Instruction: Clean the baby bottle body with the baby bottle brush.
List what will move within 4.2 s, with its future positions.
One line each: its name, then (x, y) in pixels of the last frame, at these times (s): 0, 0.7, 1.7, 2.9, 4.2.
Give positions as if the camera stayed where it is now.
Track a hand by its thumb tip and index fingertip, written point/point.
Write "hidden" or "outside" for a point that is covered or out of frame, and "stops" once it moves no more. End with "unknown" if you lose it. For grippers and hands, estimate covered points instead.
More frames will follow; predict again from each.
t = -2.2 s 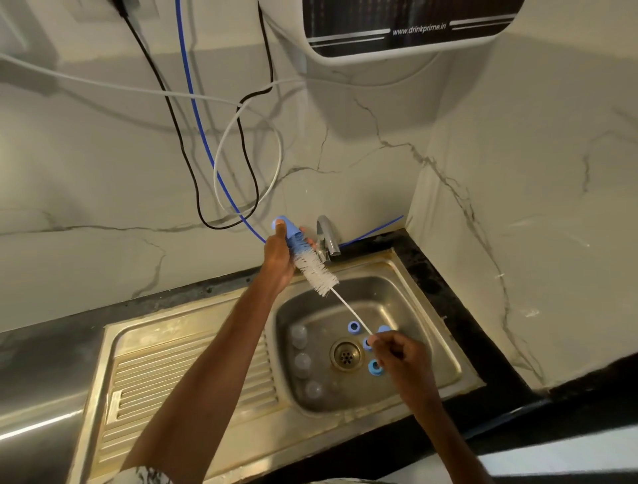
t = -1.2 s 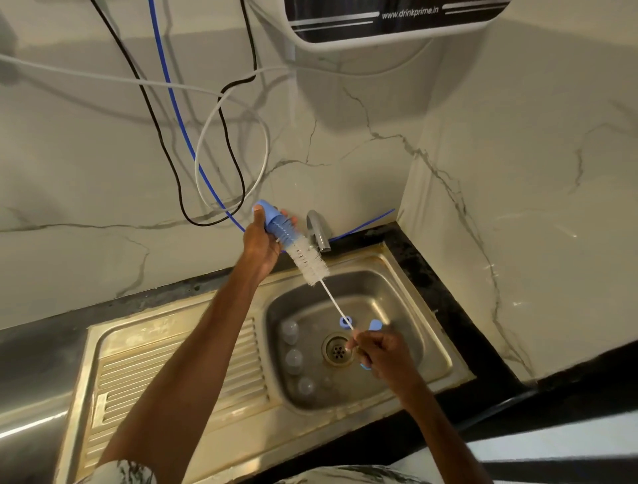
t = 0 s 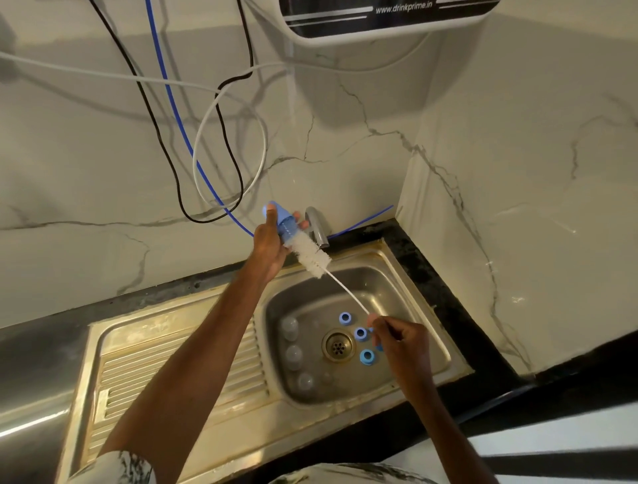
blue and white bottle brush: (316, 262) (312, 267) (314, 268) (306, 253) (293, 246)
light blue bottle cap: (276, 214) (269, 212) (272, 220) (299, 274) (298, 274)
left hand: (277, 208)/(287, 217) (270, 207)/(280, 216) (272, 214)/(282, 222) (295, 265)/(304, 267) (287, 257)/(300, 263)
right hand: (374, 318)/(369, 331) (366, 321)/(362, 337) (369, 322)/(360, 339) (343, 326)/(333, 336) (331, 311)/(337, 335)

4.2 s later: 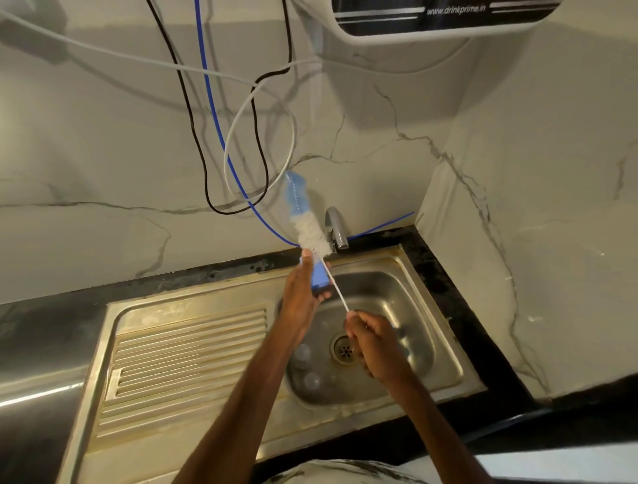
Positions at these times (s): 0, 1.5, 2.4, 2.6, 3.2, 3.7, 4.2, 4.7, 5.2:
blue and white bottle brush: (317, 245) (330, 261) (321, 253) (320, 264) (322, 257) (321, 249) (315, 263) (321, 266) (323, 250)
light blue bottle cap: (318, 273) (314, 275) (316, 276) (307, 273) (301, 266) (302, 261) (294, 268) (295, 260) (304, 264)
left hand: (309, 255)/(321, 263) (299, 262)/(314, 266) (307, 264)/(319, 264) (302, 262)/(312, 260) (292, 256)/(306, 255) (291, 256)/(306, 252) (297, 254)/(306, 255) (290, 257)/(298, 254) (308, 263)/(307, 251)
right hand: (350, 314)/(355, 338) (364, 325)/(368, 350) (357, 320)/(362, 346) (360, 330)/(365, 353) (359, 325)/(368, 350) (354, 315)/(363, 342) (354, 327)/(365, 356) (356, 332)/(366, 358) (357, 316)/(362, 343)

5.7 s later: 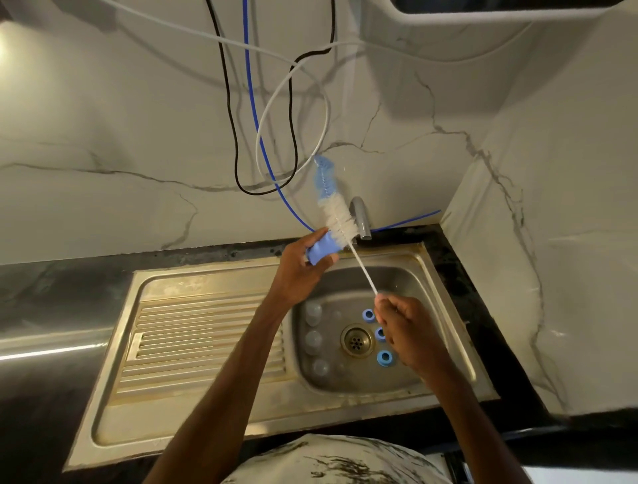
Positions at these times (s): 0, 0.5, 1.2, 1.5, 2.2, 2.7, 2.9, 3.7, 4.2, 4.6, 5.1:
blue and white bottle brush: (344, 229) (343, 231) (354, 221) (355, 224) (367, 226) (403, 222) (414, 231) (426, 262) (422, 267) (420, 255) (394, 281)
light blue bottle cap: (324, 247) (324, 249) (331, 236) (331, 234) (342, 240) (380, 259) (394, 278) (395, 303) (393, 309) stops
left hand: (337, 257)/(325, 231) (336, 256)/(325, 231) (341, 244)/(335, 220) (343, 240)/(334, 221) (352, 249)/(343, 225) (388, 262)/(380, 243) (400, 287)/(392, 265) (393, 310)/(390, 298) (392, 320)/(387, 298) (356, 313)/(360, 298) (328, 339)/(313, 323)
right hand: (378, 297)/(379, 324) (375, 295)/(375, 324) (388, 291)/(390, 317) (389, 289)/(389, 315) (400, 291)/(401, 319) (426, 281)/(426, 307) (433, 291)/(433, 315) (433, 308)/(424, 323) (429, 310)/(424, 324) (425, 299)/(420, 314) (398, 333)/(389, 343)

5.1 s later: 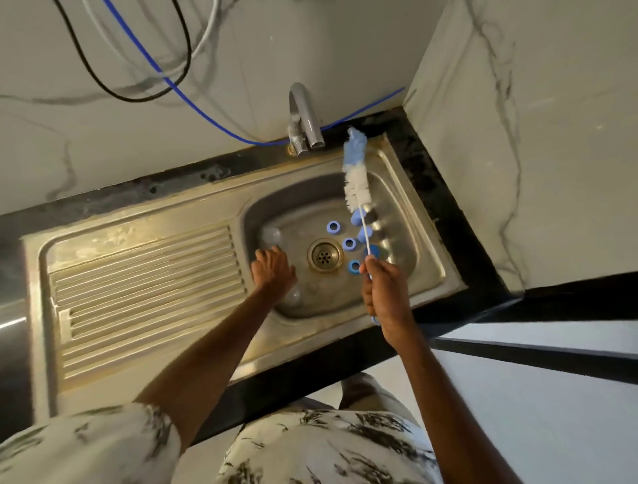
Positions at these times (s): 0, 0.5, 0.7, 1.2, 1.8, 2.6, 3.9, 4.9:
blue and white bottle brush: (359, 198) (362, 205) (366, 175) (278, 89) (275, 179) (278, 228) (272, 208) (293, 204)
clear baby bottle body: (274, 267) (270, 266) (276, 262) (245, 200) (130, 81) (130, 94) (167, 104) (218, 98)
left hand: (293, 267)/(274, 252) (285, 279)/(275, 247) (283, 275)/(275, 249) (222, 192)/(240, 189) (104, 45)/(164, 69) (130, 62)/(156, 86) (169, 85)/(191, 107) (214, 62)/(258, 99)
right hand: (370, 257)/(361, 272) (374, 272)/(364, 289) (379, 254)/(366, 275) (334, 202)/(319, 224) (339, 248)/(340, 278) (344, 293)/(352, 316) (339, 270)/(344, 296) (358, 272)/(358, 301)

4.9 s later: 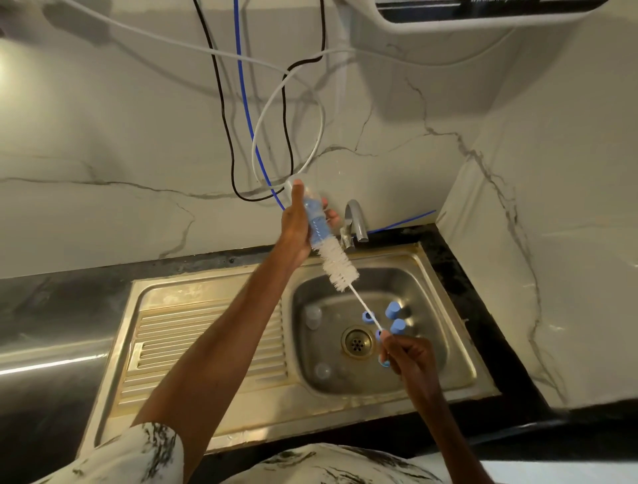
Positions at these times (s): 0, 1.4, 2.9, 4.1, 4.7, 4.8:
blue and white bottle brush: (342, 273) (352, 258) (356, 265) (353, 267) (351, 272) (353, 266)
clear baby bottle body: (305, 204) (331, 201) (325, 204) (332, 210) (323, 207) (327, 208)
left hand: (309, 185)/(329, 206) (327, 182)/(347, 200) (326, 186)/(329, 194) (324, 188)/(341, 198) (312, 193)/(321, 193) (317, 199)/(326, 198)

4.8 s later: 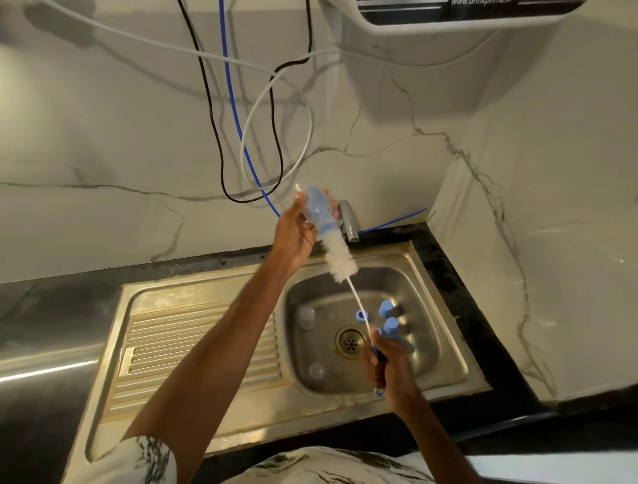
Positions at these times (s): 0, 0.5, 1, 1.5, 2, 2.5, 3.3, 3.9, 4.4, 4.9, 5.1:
blue and white bottle brush: (343, 265) (341, 272) (351, 264) (345, 266) (347, 265) (348, 264) (348, 267) (360, 279) (338, 268) (323, 255) (328, 259)
clear baby bottle body: (317, 209) (304, 199) (322, 210) (305, 204) (311, 205) (319, 212) (315, 208) (290, 175) (318, 280) (322, 284) (312, 275)
left hand: (307, 199)/(316, 199) (288, 190)/(311, 190) (322, 200)/(322, 201) (303, 191)/(307, 195) (306, 199)/(313, 197) (324, 197)/(328, 209) (309, 198)/(318, 203) (288, 163)/(301, 178) (319, 264)/(324, 265) (308, 267)/(323, 264) (300, 264)/(317, 262)
right hand: (375, 329)/(376, 364) (375, 331)/(376, 363) (382, 323)/(380, 354) (381, 326)/(378, 357) (384, 326)/(381, 357) (380, 322)/(374, 350) (383, 325)/(387, 358) (386, 339)/(390, 373) (371, 334)/(368, 356) (356, 320)/(354, 346) (358, 324)/(355, 350)

